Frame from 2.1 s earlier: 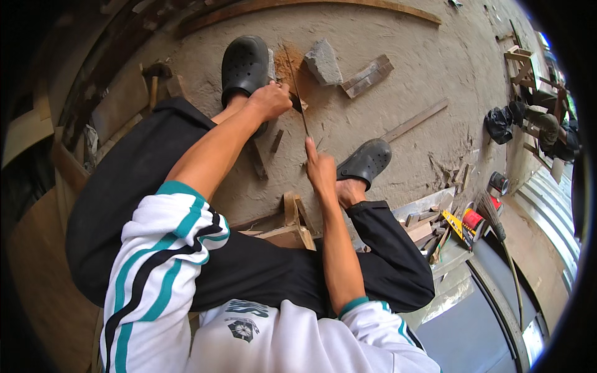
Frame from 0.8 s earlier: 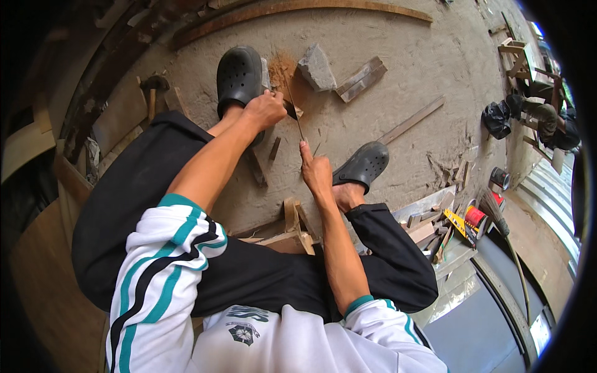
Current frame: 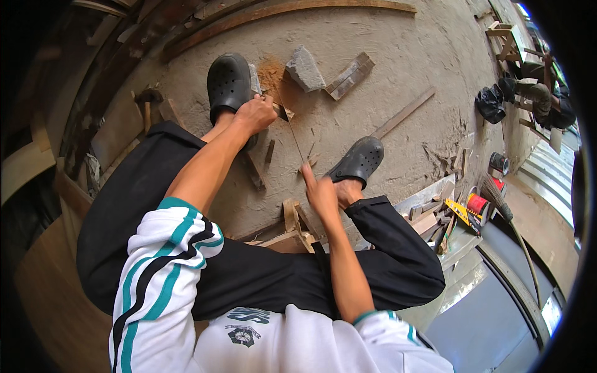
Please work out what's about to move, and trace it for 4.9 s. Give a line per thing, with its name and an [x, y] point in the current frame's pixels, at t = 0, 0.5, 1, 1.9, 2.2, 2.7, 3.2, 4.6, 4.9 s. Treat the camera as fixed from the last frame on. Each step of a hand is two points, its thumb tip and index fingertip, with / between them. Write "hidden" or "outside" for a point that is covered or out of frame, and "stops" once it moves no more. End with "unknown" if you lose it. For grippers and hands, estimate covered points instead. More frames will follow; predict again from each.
narrow hand saw with wooden handle: [298, 145] [292, 124] [293, 135] [296, 150] [292, 122] [294, 133] [298, 160] [295, 133] [296, 154]
right hand: [309, 169]/[312, 185] [303, 155]/[310, 178] [304, 169]/[309, 187] [306, 181]/[309, 191] [302, 155]/[306, 175] [304, 162]/[310, 183] [307, 184]/[311, 194] [302, 155]/[307, 181] [307, 180]/[313, 204]

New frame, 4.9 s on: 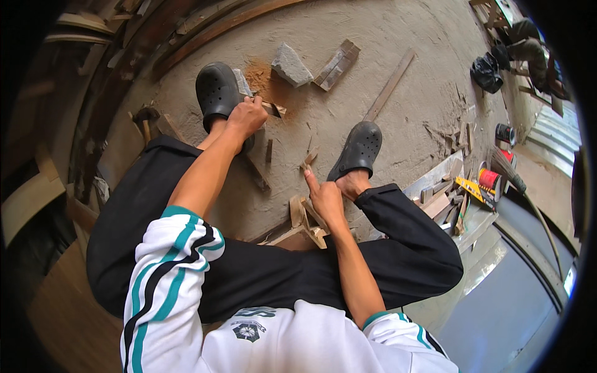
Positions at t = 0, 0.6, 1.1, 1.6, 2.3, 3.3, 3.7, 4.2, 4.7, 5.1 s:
narrow hand saw with wooden handle: [295, 149] [297, 145] [297, 145] [299, 132] [292, 139] [361, 195] [379, 184] [356, 178] [329, 174] [302, 153]
left hand: [256, 113]/[252, 111] [253, 108]/[250, 105] [255, 107]/[252, 105] [260, 111]/[256, 107] [262, 117]/[258, 112] [255, 108]/[253, 93] [295, 159]/[301, 139] [291, 131]/[287, 102] [290, 142]/[291, 129] [262, 110]/[254, 101]
right hand: [309, 173]/[319, 197] [309, 168]/[317, 192] [314, 173]/[325, 198] [314, 157]/[328, 182] [304, 159]/[315, 176] [379, 227]/[374, 251] [379, 216]/[376, 236] [358, 218]/[361, 224] [338, 211]/[344, 220] [321, 185]/[322, 205]

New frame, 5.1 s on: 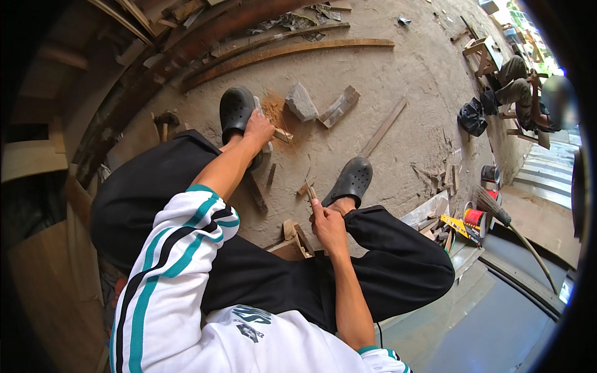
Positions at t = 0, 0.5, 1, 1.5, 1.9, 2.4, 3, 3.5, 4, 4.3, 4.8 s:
narrow hand saw with wooden handle: [302, 173] [298, 166] [299, 168] [293, 152] [308, 177] [297, 172] [297, 171] [289, 149] [290, 147] [300, 197] [299, 187]
left hand: [271, 137]/[265, 128] [267, 133]/[264, 134] [268, 131]/[266, 131] [272, 133]/[270, 133] [273, 135]/[271, 134] [268, 135]/[266, 135] stops
right hand: [315, 201]/[314, 221] [308, 185]/[308, 206] [309, 187]/[309, 209] [303, 171]/[307, 195] [319, 194]/[323, 218] [304, 190]/[308, 213] [305, 188]/[310, 209] [299, 168]/[303, 191] [297, 161]/[300, 185] [305, 209]/[307, 228] [302, 198]/[308, 220]

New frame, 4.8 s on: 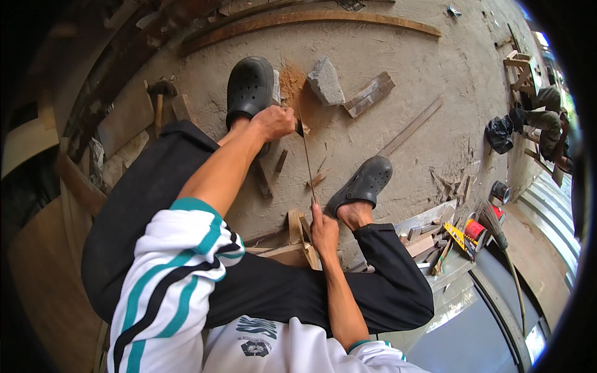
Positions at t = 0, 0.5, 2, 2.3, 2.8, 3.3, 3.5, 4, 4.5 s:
narrow hand saw with wooden handle: [312, 185] [314, 196] [309, 144] [313, 192] [309, 193] [311, 188] [304, 126] [307, 134] [308, 136]
right hand: [314, 200]/[316, 220] [319, 209]/[319, 229] [316, 173]/[319, 195] [316, 212]/[317, 230] [317, 208]/[316, 226] [316, 204]/[315, 222] [313, 154]/[312, 176] [315, 159]/[315, 181] [315, 162]/[316, 184]

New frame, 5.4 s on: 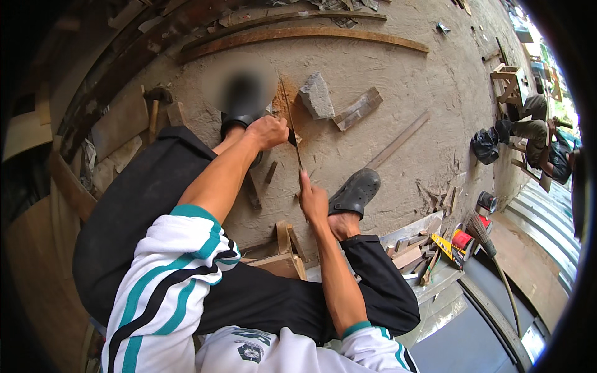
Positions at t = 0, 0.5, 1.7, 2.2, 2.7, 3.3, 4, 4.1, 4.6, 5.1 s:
narrow hand saw with wooden handle: [298, 150] [297, 150] [299, 182] [301, 190] [302, 192] [305, 200] [300, 164] stops
right hand: [305, 180]/[307, 203] [304, 180]/[306, 203] [304, 202]/[305, 219] [307, 213]/[309, 234] [307, 212]/[307, 231] [309, 218]/[312, 239] [307, 189]/[308, 214] stops

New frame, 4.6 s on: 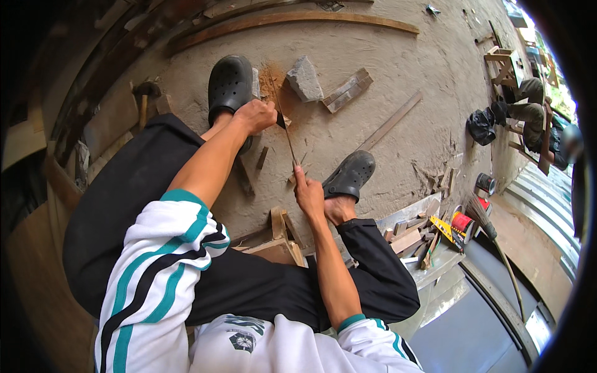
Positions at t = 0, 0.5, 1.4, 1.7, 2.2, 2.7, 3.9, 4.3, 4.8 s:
narrow hand saw with wooden handle: [291, 146] [291, 147] [287, 157] [280, 137] [300, 188] [391, 251] [298, 187] [299, 178] [302, 181]
small wooden workpiece: [277, 117] [277, 116] [266, 115] [264, 114] [267, 111] [273, 112] [270, 111] [277, 113] [280, 113]
left hand: [266, 115]/[264, 114] [266, 115]/[264, 114] [255, 114]/[255, 114] [251, 113]/[252, 112] [260, 114]/[259, 110] [284, 166]/[298, 136] [262, 111]/[265, 104] [269, 113]/[267, 112] [270, 116]/[268, 114]
right hand: [299, 170]/[300, 196] [299, 172]/[300, 197] [293, 180]/[289, 197] [283, 160]/[280, 178] [301, 210]/[296, 225] [391, 281]/[375, 281] [305, 221]/[310, 231] [303, 214]/[314, 197] [306, 212]/[310, 192]

